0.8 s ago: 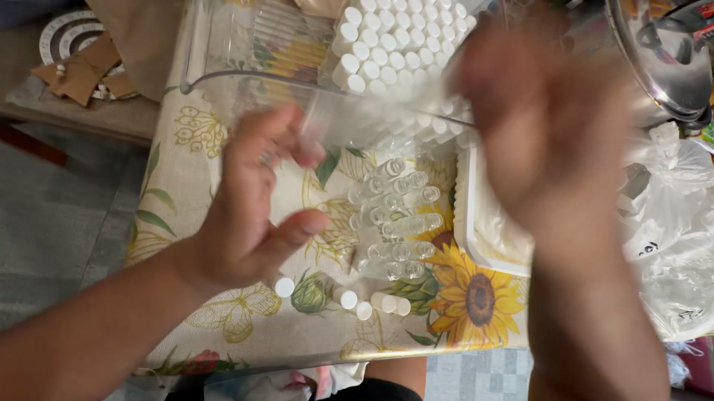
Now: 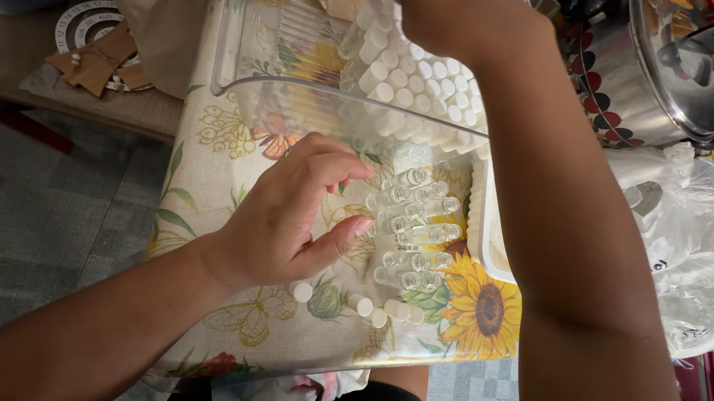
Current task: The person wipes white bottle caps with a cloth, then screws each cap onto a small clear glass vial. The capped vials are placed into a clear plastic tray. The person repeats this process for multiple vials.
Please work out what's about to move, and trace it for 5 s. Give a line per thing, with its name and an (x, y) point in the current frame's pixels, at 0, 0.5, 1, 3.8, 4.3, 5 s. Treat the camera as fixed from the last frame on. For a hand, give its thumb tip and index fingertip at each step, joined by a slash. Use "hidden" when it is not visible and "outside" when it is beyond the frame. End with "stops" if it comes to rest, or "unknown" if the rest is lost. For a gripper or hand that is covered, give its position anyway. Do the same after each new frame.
white bottle cap: (415, 315) (415, 315) (450, 328) outside hidden hidden
white bottle cap: (361, 305) (361, 305) (361, 305) (361, 305) (400, 273) (469, 216)
left hand: (366, 224)/(364, 172) (370, 226)/(380, 176) (381, 228)/(384, 201) (433, 220)/(460, 188) (376, 232)/(375, 195) (435, 237)/(428, 204)

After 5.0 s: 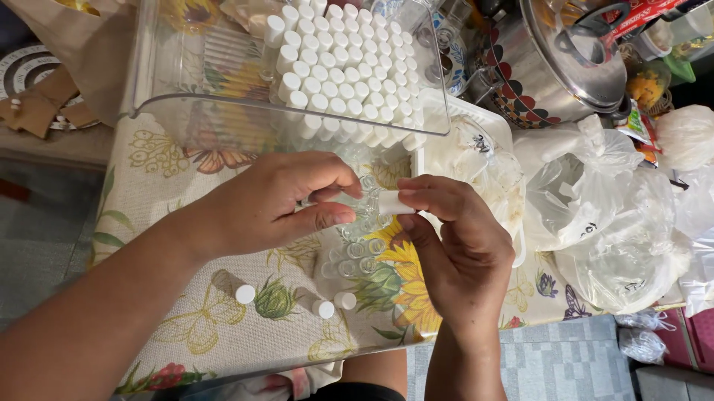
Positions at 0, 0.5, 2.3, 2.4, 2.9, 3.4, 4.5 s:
white bottle cap: (242, 293) (242, 293) (242, 293) (242, 293) (317, 219) (383, 153) (373, 190)
small clear glass vial: hidden hidden hidden hidden (332, 176) (349, 153) (349, 185)
left hand: (353, 219)/(349, 193) (360, 220)/(351, 197) (300, 157)/(312, 149) (299, 157)/(307, 147) (328, 188)/(340, 159) (344, 173)/(348, 150) (350, 194)/(347, 182)
right hand: (403, 217)/(407, 197) (403, 211)/(404, 208) (331, 14)/(328, 11) (360, 130)/(354, 120) (281, 309)/(250, 289) (391, 160)/(391, 140) (380, 182)/(390, 178)

